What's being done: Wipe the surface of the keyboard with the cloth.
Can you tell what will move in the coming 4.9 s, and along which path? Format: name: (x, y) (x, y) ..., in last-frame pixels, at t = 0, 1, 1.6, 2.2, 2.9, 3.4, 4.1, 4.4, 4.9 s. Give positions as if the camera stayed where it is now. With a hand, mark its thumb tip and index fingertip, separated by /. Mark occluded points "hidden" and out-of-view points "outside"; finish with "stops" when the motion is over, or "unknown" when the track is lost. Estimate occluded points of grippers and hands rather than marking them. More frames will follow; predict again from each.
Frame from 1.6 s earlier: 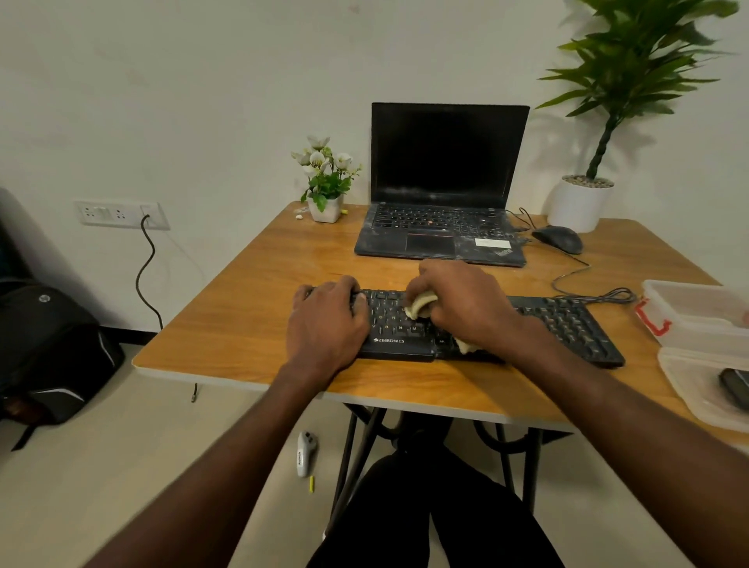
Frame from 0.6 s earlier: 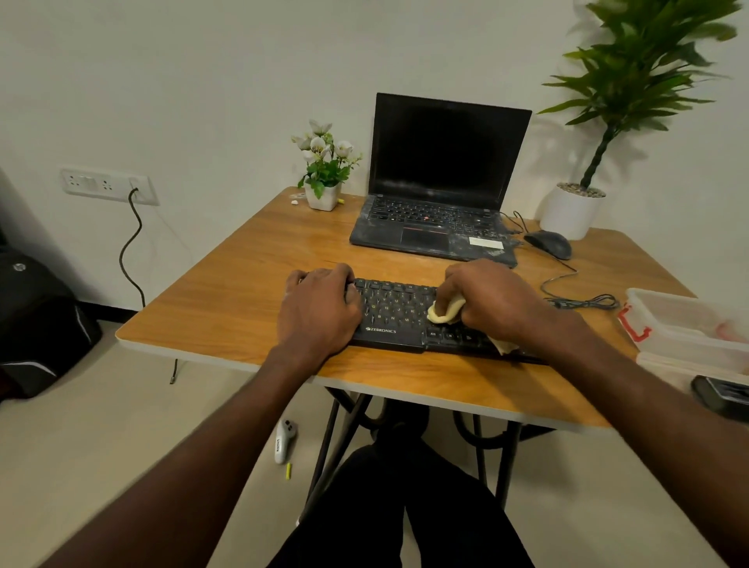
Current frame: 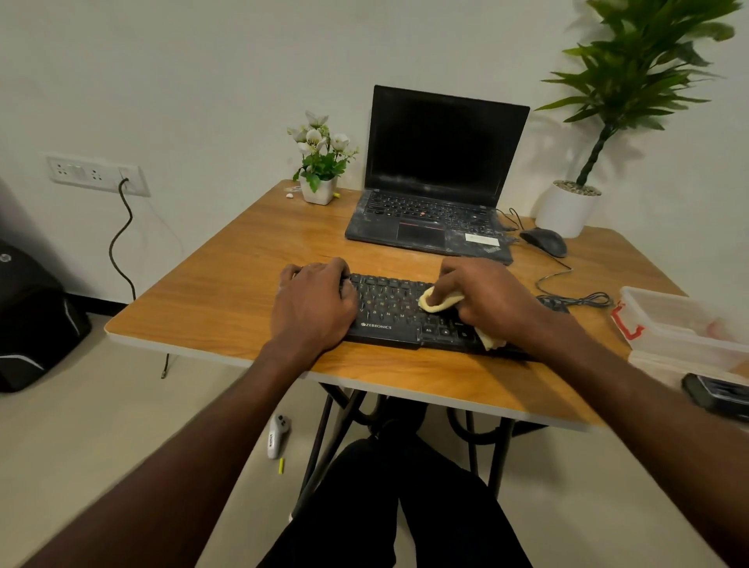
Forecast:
pale yellow cloth: (445, 303) (437, 301) (450, 309) (485, 316) (506, 321) (472, 313) (479, 311) (513, 321) (510, 340)
left hand: (345, 276)/(344, 279) (347, 278)/(345, 278) (348, 277)/(346, 278) (348, 277)/(345, 277) (348, 279)/(345, 278) (422, 283)/(415, 271) (417, 292)/(411, 291) stops
right hand: (447, 307)/(427, 298) (439, 301)/(417, 291) (452, 313)/(425, 306) (488, 317)/(460, 310) (510, 321)/(484, 316) (463, 303)/(436, 293) (485, 318)/(463, 303) (505, 297)/(478, 294) (502, 329)/(480, 308)

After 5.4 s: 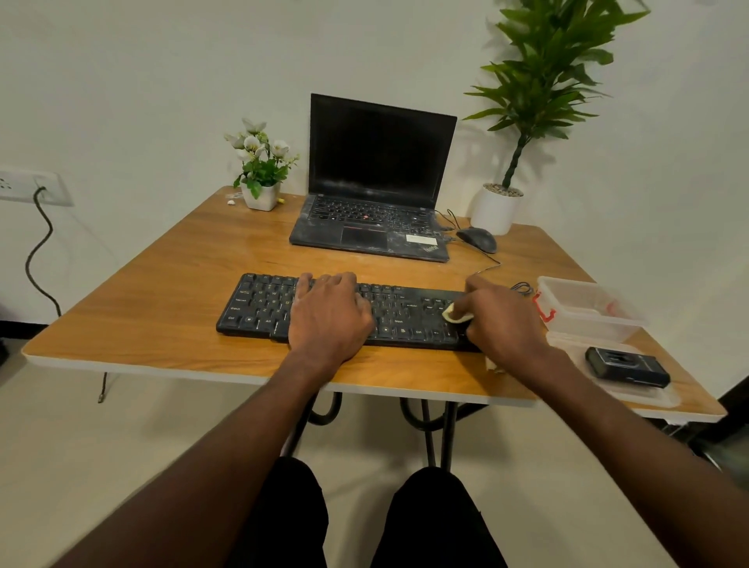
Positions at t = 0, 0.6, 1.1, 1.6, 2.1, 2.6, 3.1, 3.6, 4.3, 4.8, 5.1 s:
pale yellow cloth: (459, 317) (473, 316) (480, 322) (483, 319) (499, 333) (506, 353) (481, 319) (502, 322) (485, 329) (505, 328) (507, 323)
left hand: (357, 293)/(352, 294) (357, 293)/(353, 294) (429, 302)/(414, 288) (420, 309)/(403, 299) (416, 310)/(398, 306) stops
right hand: (465, 321)/(446, 306) (475, 318)/(462, 293) (476, 317)/(455, 301) (487, 316)/(472, 306) (506, 315)/(500, 308) (489, 313)/(483, 306) (480, 322)/(456, 315) (512, 324)/(490, 320) (478, 330)/(461, 318) (499, 317)/(484, 308) (505, 319)/(484, 312)

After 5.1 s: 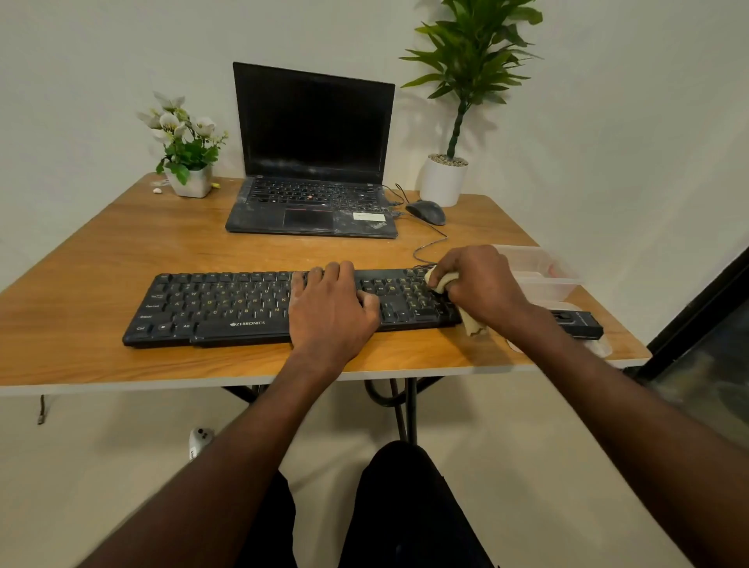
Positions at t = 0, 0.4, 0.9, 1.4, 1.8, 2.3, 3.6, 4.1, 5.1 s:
pale yellow cloth: (453, 294) (455, 292) (465, 322) (401, 302) (314, 308) (171, 309) (141, 321) (208, 305) (235, 307)
left hand: (364, 291)/(347, 289) (364, 291)/(347, 288) (363, 293)/(351, 288) (348, 281)/(342, 284) (167, 302)/(163, 267) (174, 350)/(160, 258) (161, 352)/(155, 263) (162, 349)/(153, 260) (163, 346)/(149, 274)
right hand: (450, 290)/(430, 285) (454, 293)/(434, 290) (447, 291)/(442, 290) (390, 278)/(375, 261) (306, 280)/(282, 277) (134, 302)/(124, 283) (136, 328)/(107, 325) (201, 304)/(162, 307) (223, 302)/(210, 296)

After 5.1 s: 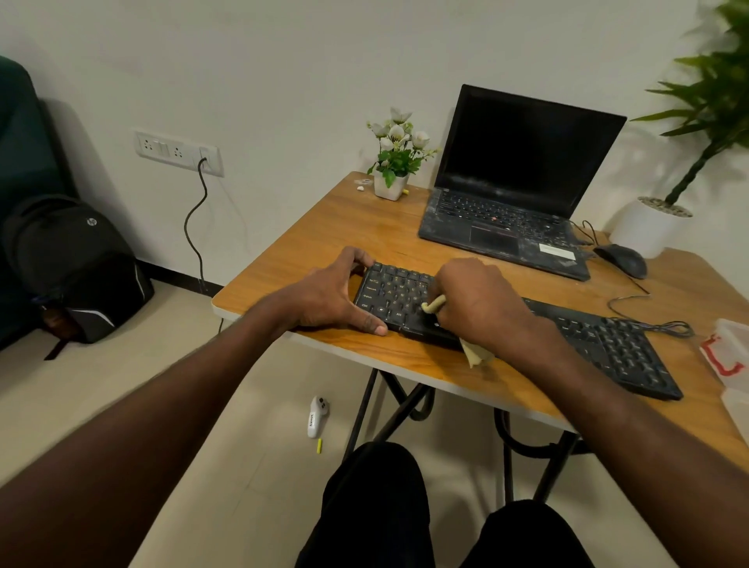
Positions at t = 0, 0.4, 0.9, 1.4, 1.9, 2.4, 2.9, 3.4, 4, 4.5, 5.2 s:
pale yellow cloth: (445, 314) (436, 327) (478, 336) (427, 315) (445, 314) (493, 328) (454, 320) (506, 346) (538, 349) (521, 349) (538, 341)
left hand: (386, 332)/(376, 265) (385, 333)/(374, 267) (387, 331)/(377, 268) (388, 265)/(385, 252) (389, 265)/(387, 256) (392, 267)/(390, 261) (397, 268)/(391, 263) (396, 270)/(391, 265) (400, 272)/(394, 269) (487, 292)/(463, 274) (481, 304)/(463, 295)
right hand: (436, 307)/(423, 298) (431, 324)/(412, 319) (474, 338)/(449, 329) (432, 318)/(407, 300) (436, 305)/(420, 286) (494, 327)/(481, 303) (458, 326)/(439, 301) (513, 358)/(493, 340) (548, 363)/(526, 343) (525, 364)/(505, 344) (545, 343)/(524, 327)

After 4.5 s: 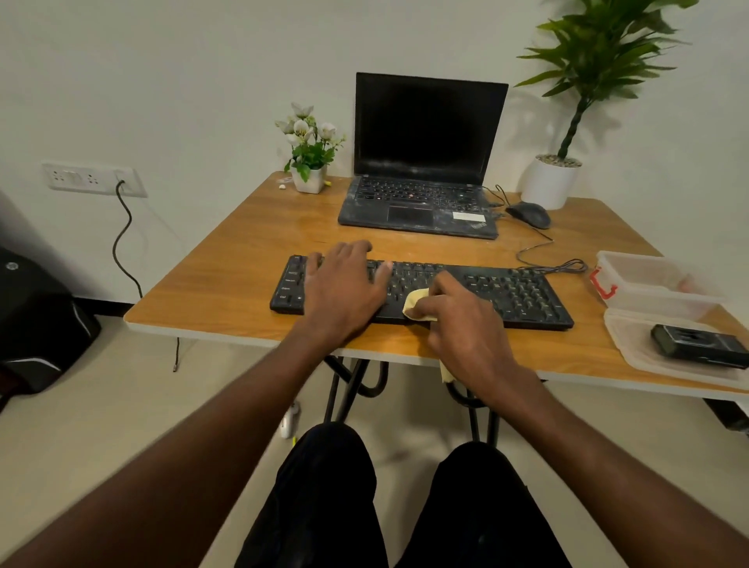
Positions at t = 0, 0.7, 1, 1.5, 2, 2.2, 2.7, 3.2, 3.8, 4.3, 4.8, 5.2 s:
pale yellow cloth: (419, 307) (434, 297) (481, 302) (468, 304) (467, 311) (471, 305) (473, 307) (452, 312) (480, 303) (477, 302) (478, 308) (515, 310)
left hand: (386, 262)/(369, 250) (385, 274)/(373, 270) stops
right hand: (425, 319)/(406, 305) (440, 298)/(420, 287) (486, 303)/(468, 290) (471, 311)/(449, 301) (461, 318)/(448, 300) (453, 295)/(452, 283) (464, 301)/(456, 282) (434, 285)/(432, 273) (473, 298)/(465, 281) (487, 304)/(472, 289) (481, 311)/(461, 299) (513, 299)/(497, 286)

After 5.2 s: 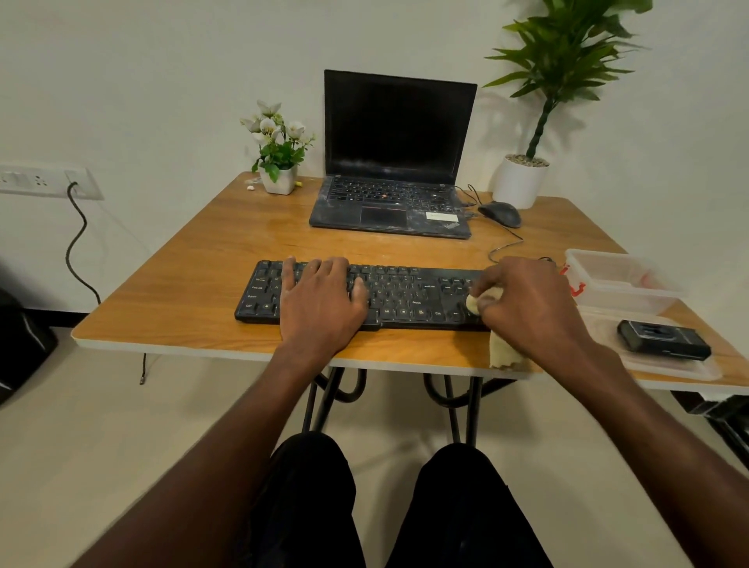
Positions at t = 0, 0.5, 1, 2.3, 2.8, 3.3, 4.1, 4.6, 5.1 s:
pale yellow cloth: (488, 312) (459, 318) (491, 308) (504, 308) (482, 307) (496, 312) (493, 314) (506, 312) (510, 308)
left hand: (356, 277)/(344, 273) (415, 285)/(406, 274) (431, 292)/(415, 277) (427, 292)/(414, 279) (428, 291)/(414, 278) (428, 292)/(414, 278) (431, 295)/(400, 281) stops
right hand: (486, 300)/(470, 288) (453, 321)/(441, 311) (481, 304)/(478, 294) (502, 309)/(501, 306) (478, 312)/(469, 303) (491, 313)/(488, 307) (493, 320)/(479, 311) (509, 312)/(495, 306) (518, 305)/(502, 297)

